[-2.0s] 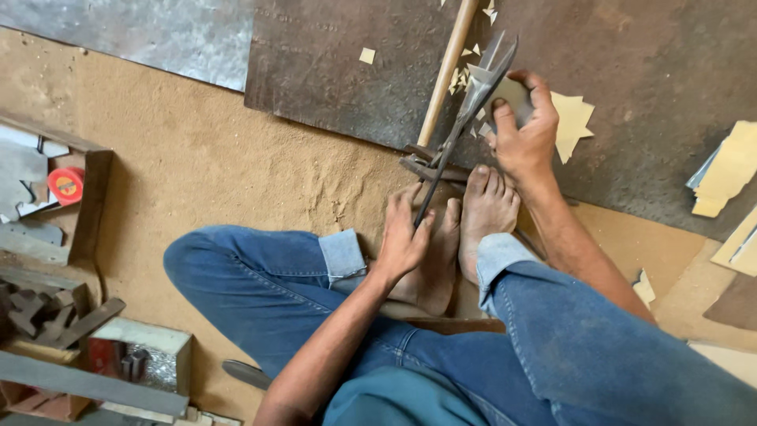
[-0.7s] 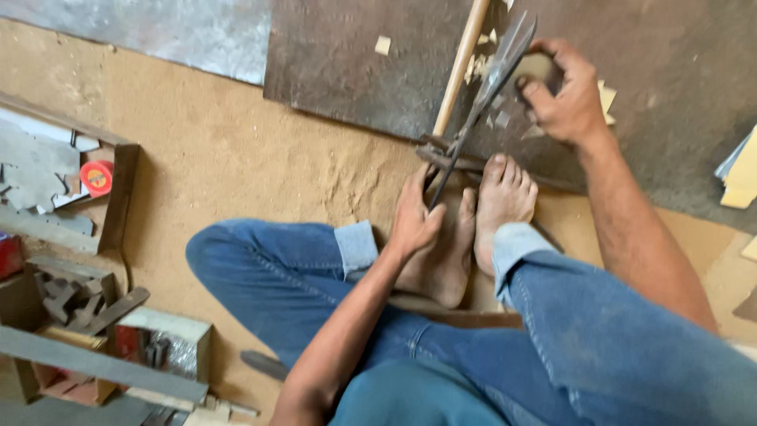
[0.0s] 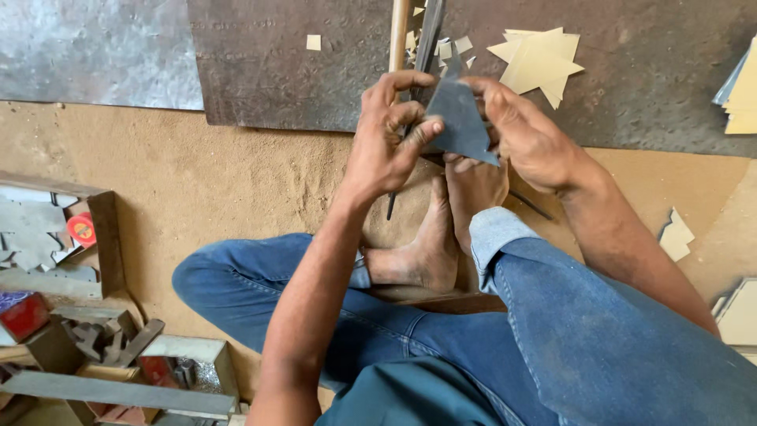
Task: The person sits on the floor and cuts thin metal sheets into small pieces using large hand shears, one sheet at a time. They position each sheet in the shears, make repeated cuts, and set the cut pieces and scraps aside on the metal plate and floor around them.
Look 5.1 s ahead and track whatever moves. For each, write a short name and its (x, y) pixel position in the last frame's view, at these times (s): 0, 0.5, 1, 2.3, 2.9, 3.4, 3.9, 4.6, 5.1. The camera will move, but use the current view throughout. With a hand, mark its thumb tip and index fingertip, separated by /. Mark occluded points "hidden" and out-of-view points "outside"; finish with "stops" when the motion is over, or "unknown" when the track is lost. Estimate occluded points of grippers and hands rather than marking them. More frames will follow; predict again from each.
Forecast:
large metal hand shears: (419, 83) (420, 85) (428, 94) (427, 88) (421, 83) (430, 89) stops
stack of notched triangular metal sheets: (459, 118) (507, 1) (452, 12) outside (471, 69) outside (466, 31) (459, 38) (453, 22)
left hand: (449, 127)/(429, 134) (410, 167)/(382, 156) (416, 190)/(397, 163) (420, 196)/(388, 164) (461, 106)/(449, 133) (414, 200)/(413, 188) (419, 199)/(395, 166) (426, 196)/(399, 154) (418, 194)/(400, 153)
right hand: (479, 109)/(447, 88) (509, 22)/outside (463, 25)/outside outside (480, 77)/(473, 75) outside (481, 18)/(473, 33) (489, 21)/(481, 10) (496, 23)/(466, 28)

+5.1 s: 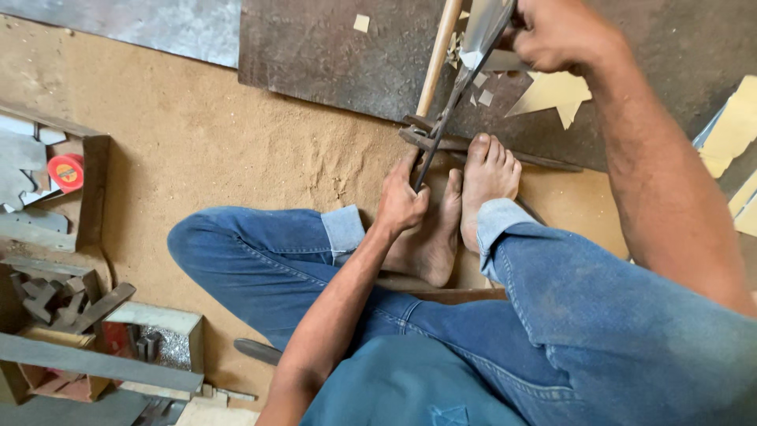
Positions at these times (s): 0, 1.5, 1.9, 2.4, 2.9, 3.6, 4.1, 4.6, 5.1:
stack of notched triangular metal sheets: (487, 35) (622, 137) (577, 126) (529, 160) (601, 235) (638, 242) (638, 264) stops
stack of plain triangular metal sheets: (556, 95) (556, 95) (556, 95) (556, 95) (556, 95) (556, 95) (543, 82) (556, 92) (543, 100)
left hand: (425, 188)/(414, 147) (499, 110)/(500, 74) (532, 152)/(531, 152) (497, 153)/(495, 149) (449, 161)/(452, 142) (441, 180)/(444, 163) (463, 182)/(463, 164) (492, 161)/(496, 139) (507, 142)/(507, 122)
right hand: (525, 44)/(497, 43) (597, 133)/(614, 129) (561, 136)/(570, 118) (535, 173)/(526, 139) (574, 244)/(607, 229) (606, 234)/(660, 225) (528, 101)/(576, 56) (548, 115)/(573, 98) (530, 131)/(572, 74)

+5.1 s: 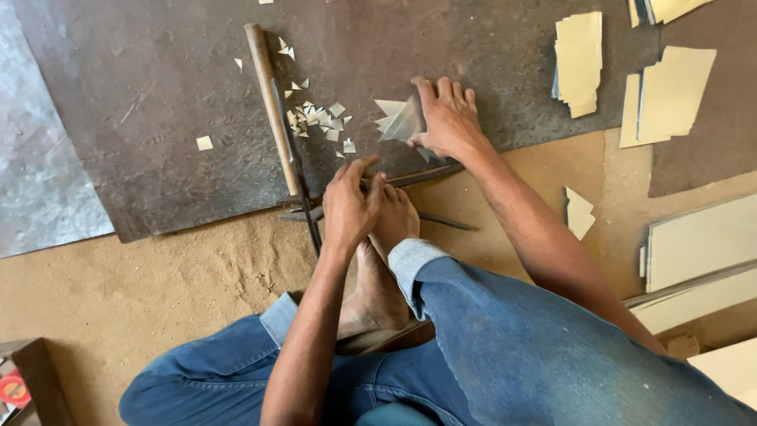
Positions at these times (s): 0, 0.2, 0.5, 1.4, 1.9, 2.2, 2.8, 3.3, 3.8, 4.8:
stack of plain triangular metal sheets: (402, 120) (397, 123) (404, 119) (397, 140) (410, 136) (406, 140) (411, 140) (401, 106) (402, 112) (410, 108)
left hand: (381, 176)/(373, 158) (384, 157)/(374, 131) (390, 126)/(395, 108) (396, 144)/(396, 139) (387, 141)/(383, 128) (375, 148)/(375, 138) (379, 157)/(381, 157) (384, 119)/(382, 111) (381, 114)/(378, 90) (397, 136)/(401, 133)
right hand: (414, 145)/(420, 83) (411, 140)/(413, 100) (423, 123)/(406, 94) (409, 162)/(386, 125) (416, 136)/(407, 125) (417, 143)/(404, 134) (417, 136)/(406, 130) (416, 116)/(450, 79) (422, 107)/(415, 77) (433, 118)/(439, 65)

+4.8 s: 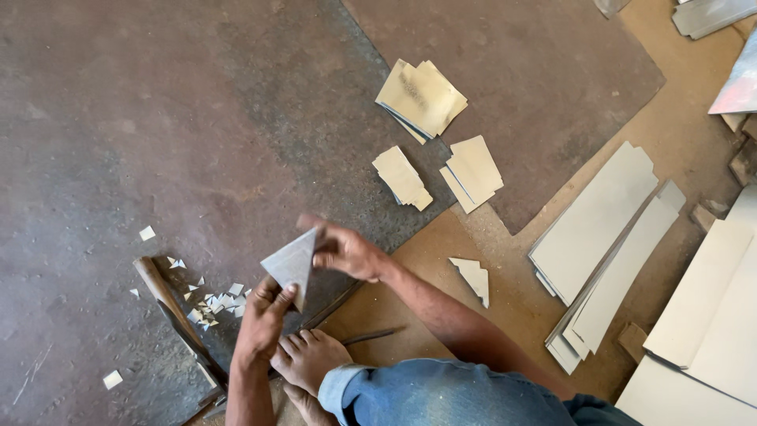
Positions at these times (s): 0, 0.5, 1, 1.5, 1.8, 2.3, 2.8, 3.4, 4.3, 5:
large metal hand shears: (201, 355) (201, 355) (201, 355) (201, 355) (201, 355) (233, 340) (238, 346) (259, 329) (244, 317) (246, 327)
stack of plain triangular metal sheets: (293, 264) (283, 296) (275, 282) (255, 274) (238, 260) (192, 266) (199, 265) (194, 263) (208, 261) (202, 262)
left hand: (296, 288)/(300, 284) (307, 324)/(257, 275) (293, 320)/(233, 292) (249, 327)/(230, 320) (254, 357)/(208, 360) (283, 415)/(264, 400) (286, 410)/(243, 406) (295, 396)/(275, 380) (300, 396)/(259, 377) (287, 400)/(257, 376)
right hand: (313, 263)/(301, 226) (293, 308)/(273, 282) (284, 294)/(274, 264) (270, 277)/(265, 246) (248, 263)/(240, 234) (199, 266)/(188, 239) (204, 268)/(195, 243) (210, 261)/(195, 240) (220, 263)/(206, 242) (210, 266)/(200, 245)

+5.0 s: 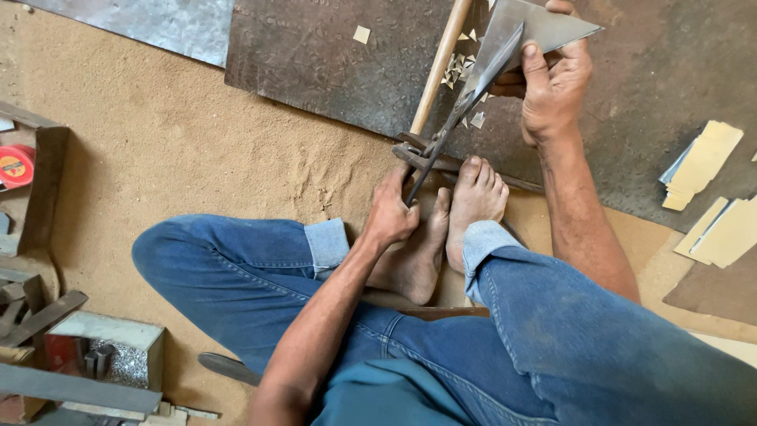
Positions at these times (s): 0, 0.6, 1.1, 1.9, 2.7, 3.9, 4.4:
large metal hand shears: (452, 121) (443, 114) (439, 118) (471, 64) (441, 111) (443, 123) (448, 113)
stack of plain triangular metal sheets: (526, 31) (505, 43) outside (472, 147) (533, 66) (494, 89) (550, 40)
left hand: (412, 201)/(409, 160) (408, 209)/(396, 165) (417, 200)/(396, 159) (455, 146)/(470, 74) (408, 202)/(404, 197) (408, 213)/(397, 168) (420, 205)/(399, 161)
right hand: (527, 44)/(548, 13) (511, 50)/(525, 15) (550, 42)/(567, 17) (474, 152)/(474, 127) (533, 72)/(545, 48) (490, 90)/(493, 75) (548, 40)/(558, 17)

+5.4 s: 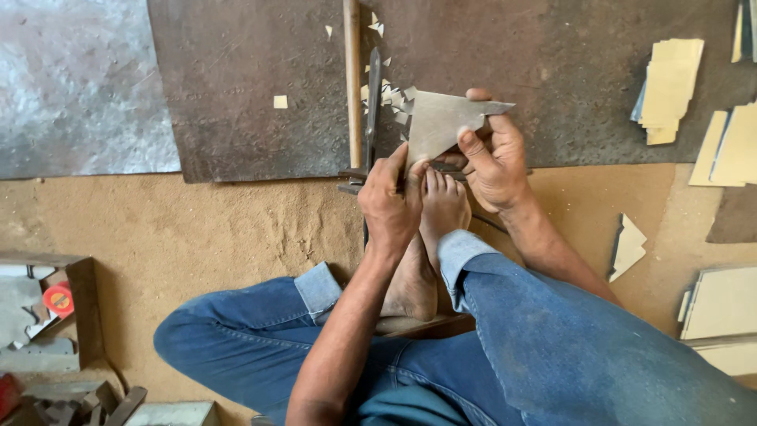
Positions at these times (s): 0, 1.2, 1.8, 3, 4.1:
large metal hand shears: (370, 136) (389, 144) (398, 143) (364, 144) (373, 139)
stack of plain triangular metal sheets: (444, 121) (407, 34) (403, 48) (412, 52) (387, 165)
left hand: (426, 161)/(406, 139) (389, 219)/(366, 196) (389, 221)/(377, 196) (369, 166)/(326, 137) (330, 195)/(300, 173)
right hand: (466, 128)/(471, 92) (413, 46)/(422, 10) (413, 48)/(416, 30) (418, 83)/(425, 52) (404, 164)/(371, 160)

